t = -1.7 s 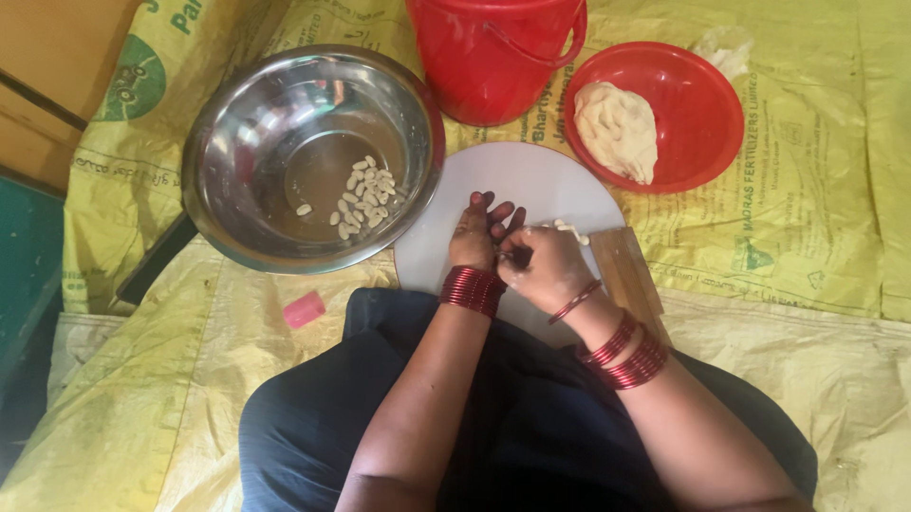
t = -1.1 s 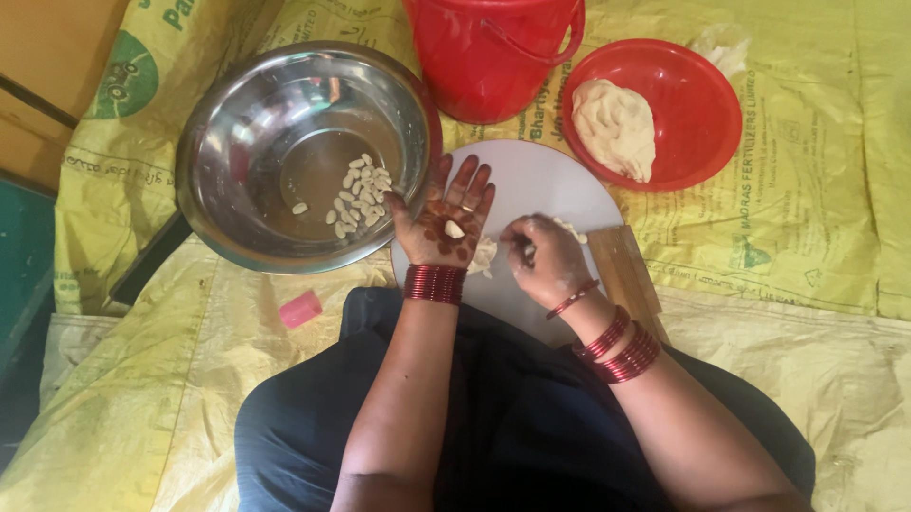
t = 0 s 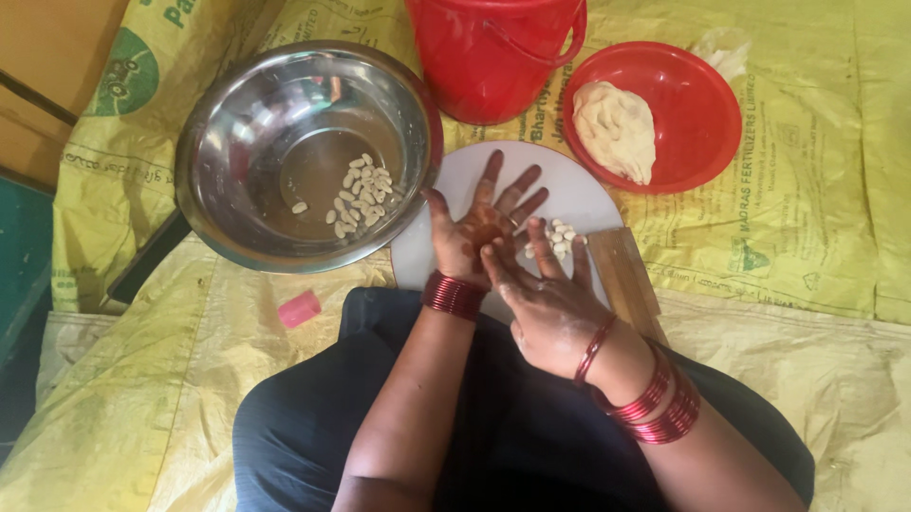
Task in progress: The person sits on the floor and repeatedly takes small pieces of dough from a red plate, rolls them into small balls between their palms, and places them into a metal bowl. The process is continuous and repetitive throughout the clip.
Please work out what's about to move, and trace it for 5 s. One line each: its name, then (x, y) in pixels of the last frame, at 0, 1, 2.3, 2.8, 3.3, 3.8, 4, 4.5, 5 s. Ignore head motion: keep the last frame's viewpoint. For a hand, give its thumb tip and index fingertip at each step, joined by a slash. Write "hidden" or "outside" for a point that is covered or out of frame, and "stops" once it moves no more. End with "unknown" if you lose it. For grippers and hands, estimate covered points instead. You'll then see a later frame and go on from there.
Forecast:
dough lump: hidden (483, 247) (514, 240) (495, 240) hidden hidden hidden hidden hidden
small dough piece: hidden hidden hidden hidden (504, 240) (527, 215) (522, 224) (534, 227) (511, 232)
left hand: (418, 187)/(502, 154) (492, 259)/(492, 264) (511, 235)/(509, 232) (505, 246)/(507, 236) (466, 245)/(468, 235) (517, 218)/(523, 212) (518, 223)/(520, 221) (515, 236)/(523, 234) (484, 202)/(495, 189)
right hand: (522, 317)/(489, 240) (573, 234)/(563, 228) (521, 252)/(511, 224) (518, 256)/(515, 247) (522, 255)/(511, 234) (522, 228)/(520, 209) (518, 240)/(515, 210) (535, 230)/(534, 225) (518, 235)/(520, 223)

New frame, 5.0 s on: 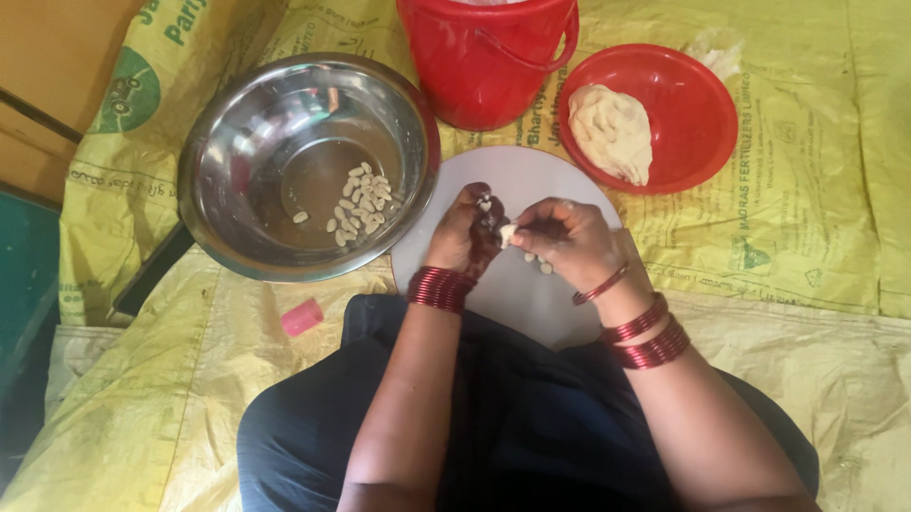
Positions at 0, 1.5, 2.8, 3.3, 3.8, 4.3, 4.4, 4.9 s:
small dough piece: (507, 233) (502, 247) hidden (531, 227) (531, 227) (534, 221) (539, 214) (540, 217)
small dough piece: (485, 203) hidden (506, 205) (499, 213) stops
left hand: (479, 204)/(490, 191) (419, 199)/(499, 165) (412, 196)/(492, 160) (512, 204)/(532, 203) (519, 223)/(524, 228) (482, 191)/(496, 197) (483, 193)/(500, 195) (491, 201)/(507, 201)
right hand: (514, 236)/(516, 224) (532, 277)/(507, 204) (508, 276)/(488, 215) (522, 238)/(532, 169) (524, 235)/(532, 176) (552, 219)/(547, 206) (558, 228)/(550, 209) (558, 209)/(546, 207)

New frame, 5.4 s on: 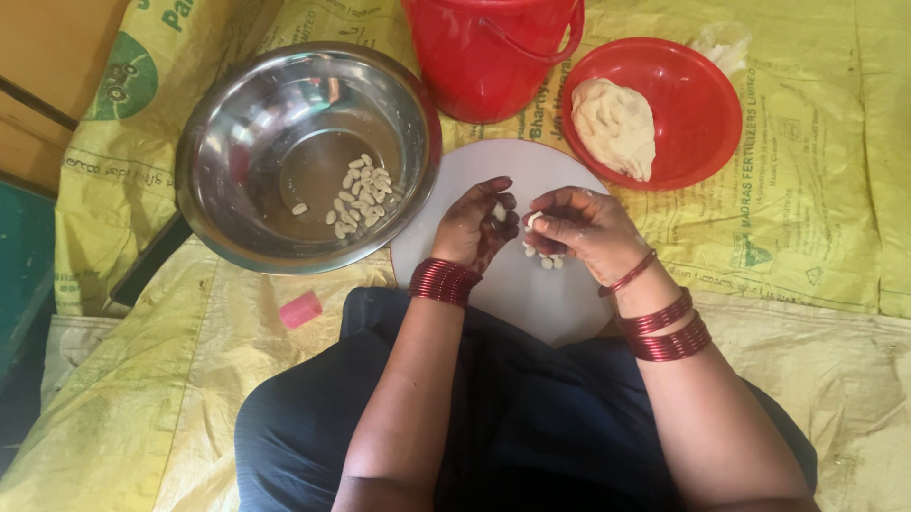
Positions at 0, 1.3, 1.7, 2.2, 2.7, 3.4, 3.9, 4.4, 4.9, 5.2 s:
small dough piece: (534, 220) (482, 231) (500, 228) hidden hidden hidden hidden hidden hidden hidden
small dough piece: (500, 212) hidden (495, 212) (506, 198) (513, 211) (527, 217) (494, 211) (484, 204) (474, 198) (506, 211)
small dough piece: hidden hidden hidden hidden hidden hidden (526, 227) (487, 251) hidden hidden
left hand: (491, 197)/(502, 187) (402, 192)/(470, 157) (483, 186)/(499, 170) (496, 194)/(495, 192) (497, 189)/(511, 204) (513, 215)/(515, 211) (475, 199)/(485, 193) (479, 187)/(482, 191) (389, 187)/(457, 173) (423, 189)/(495, 173)
right hand: (540, 222)/(536, 212) (512, 288)/(488, 210) (514, 234)/(511, 220) (544, 234)/(543, 232) (514, 220)/(516, 198) (523, 227)/(522, 217) (537, 230)/(531, 222) (494, 257)/(499, 239) (501, 275)/(460, 225) (523, 282)/(475, 222)

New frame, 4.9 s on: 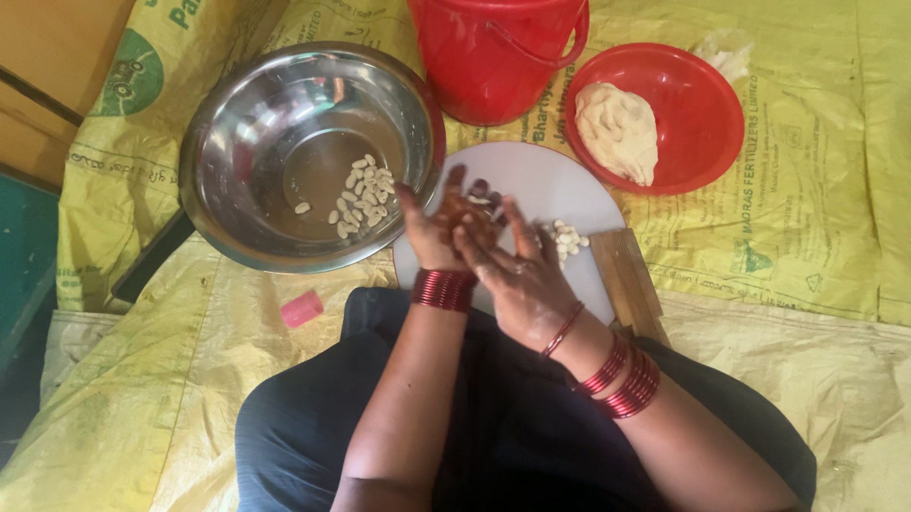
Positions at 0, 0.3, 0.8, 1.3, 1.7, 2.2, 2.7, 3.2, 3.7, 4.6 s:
dough lump: (442, 254) (442, 254) (442, 254) (442, 254) (442, 254) (442, 254) (512, 249) (515, 232) (511, 232) hidden
small dough piece: (478, 199) (510, 213) (495, 209) hidden hidden hidden (535, 192) stops
left hand: (393, 187)/(461, 174) (427, 190)/(500, 175) (410, 191)/(484, 170) (473, 185)/(516, 184) (464, 218)/(466, 208) (463, 254)/(453, 237) (511, 251)/(508, 241) (518, 236)/(518, 231) (521, 239)/(517, 233) (478, 247)/(482, 240)
right hand: (504, 276)/(464, 226) (526, 284)/(479, 223) (530, 299)/(473, 244) (510, 253)/(507, 238) (571, 231)/(562, 223) (578, 237)/(551, 219) (524, 264)/(504, 229) (532, 241)/(520, 220) (526, 236)/(524, 227) (532, 229)/(530, 224)

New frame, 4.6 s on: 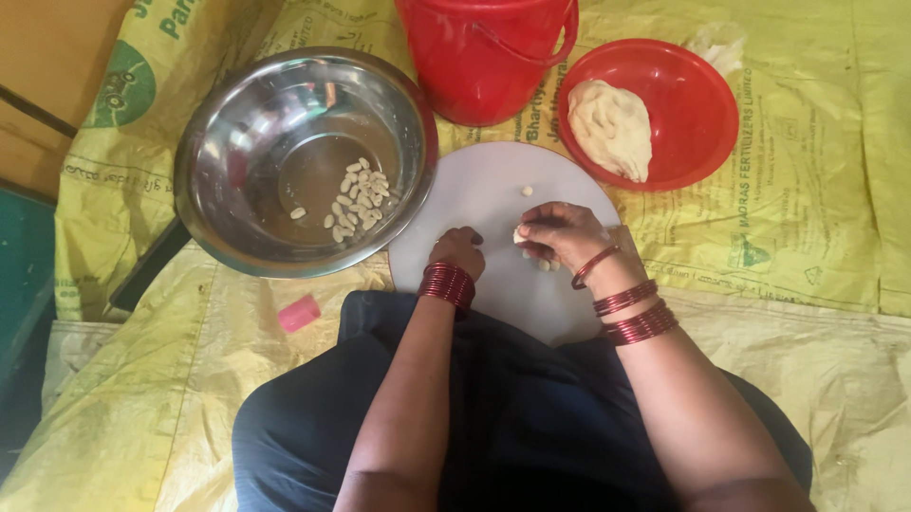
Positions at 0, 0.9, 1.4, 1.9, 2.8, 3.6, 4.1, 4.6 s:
left hand: (474, 247)/(478, 240) (426, 193)/(487, 171) (420, 194)/(481, 170) (461, 189)/(492, 185) (499, 249)/(495, 239) (513, 232)/(515, 226) (508, 259)/(518, 244) (481, 262)/(481, 246)
right hand: (525, 228)/(524, 223) (506, 290)/(477, 220) (500, 294)/(471, 226) (496, 258)/(499, 248) (524, 249)/(506, 221) (518, 236)/(516, 227) (519, 255)/(521, 246) (503, 253)/(498, 246)

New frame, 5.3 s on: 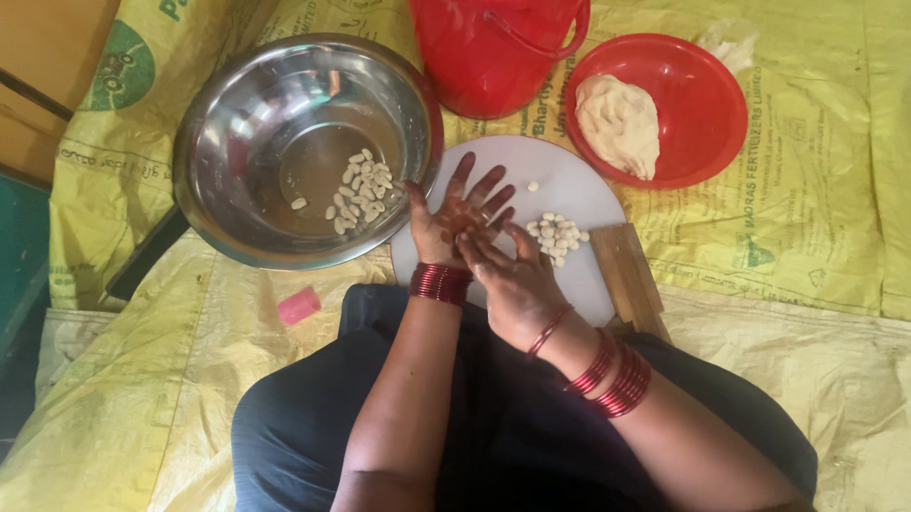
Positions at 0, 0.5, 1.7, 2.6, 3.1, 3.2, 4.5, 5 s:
dough lump: hidden hidden hidden (487, 265) (509, 240) (508, 239) hidden hidden
left hand: (402, 185)/(473, 159) (418, 193)/(482, 164) (430, 198)/(487, 172) (491, 264)/(476, 250) (504, 243)/(507, 244) (504, 243)/(507, 240) (489, 241)/(502, 220) (477, 245)/(481, 233)
right hand: (495, 284)/(464, 236) (514, 301)/(475, 235) (494, 256)/(482, 213) (570, 235)/(552, 210) (519, 244)/(517, 230) (522, 241)/(518, 230) (506, 254)/(506, 249) (508, 239)/(509, 226)

